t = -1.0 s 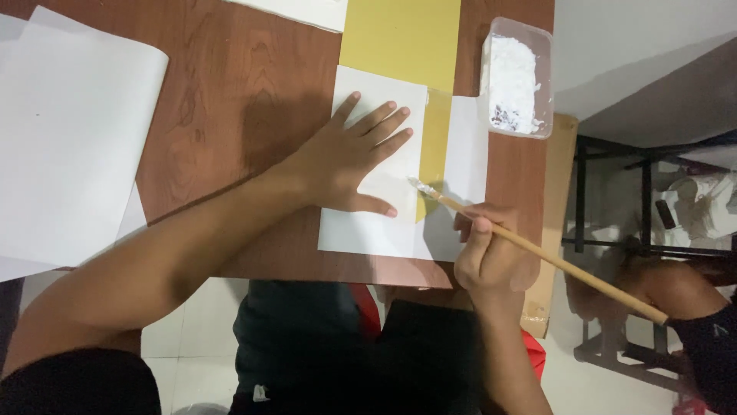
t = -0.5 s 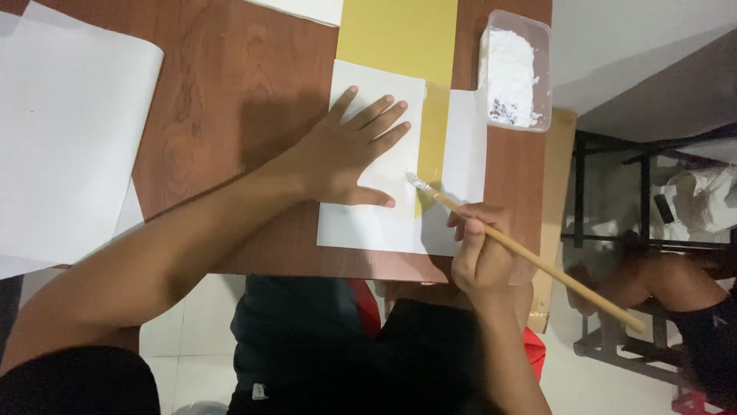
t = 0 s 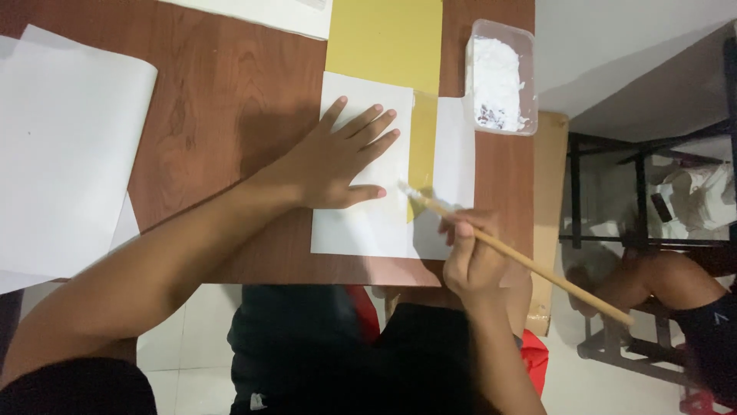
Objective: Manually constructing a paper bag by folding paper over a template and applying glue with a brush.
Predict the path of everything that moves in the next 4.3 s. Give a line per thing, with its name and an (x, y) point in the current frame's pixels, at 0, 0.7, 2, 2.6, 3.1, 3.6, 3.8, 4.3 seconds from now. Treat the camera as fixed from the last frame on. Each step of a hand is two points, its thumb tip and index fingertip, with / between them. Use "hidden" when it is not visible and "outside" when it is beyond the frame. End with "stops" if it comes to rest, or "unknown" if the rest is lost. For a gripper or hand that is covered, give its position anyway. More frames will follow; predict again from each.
long wooden glue brush: (516, 255) (530, 285) (531, 169) (537, 328) (616, 148) (572, 89) (545, 114) (526, 121)
left hand: (383, 194)/(396, 137) (386, 211)/(397, 138) (385, 222)/(400, 133) (381, 225)/(399, 133) (385, 193)/(390, 124) (385, 179)/(387, 123) (386, 177)/(384, 119) (384, 169)/(387, 114)
right hand: (468, 223)/(450, 222) (477, 238)/(453, 259) (486, 181)/(470, 210) (477, 289)/(457, 286) (588, 124)/(575, 124) (537, 74)/(541, 75) (552, 125)/(539, 136) (525, 157)/(514, 161)

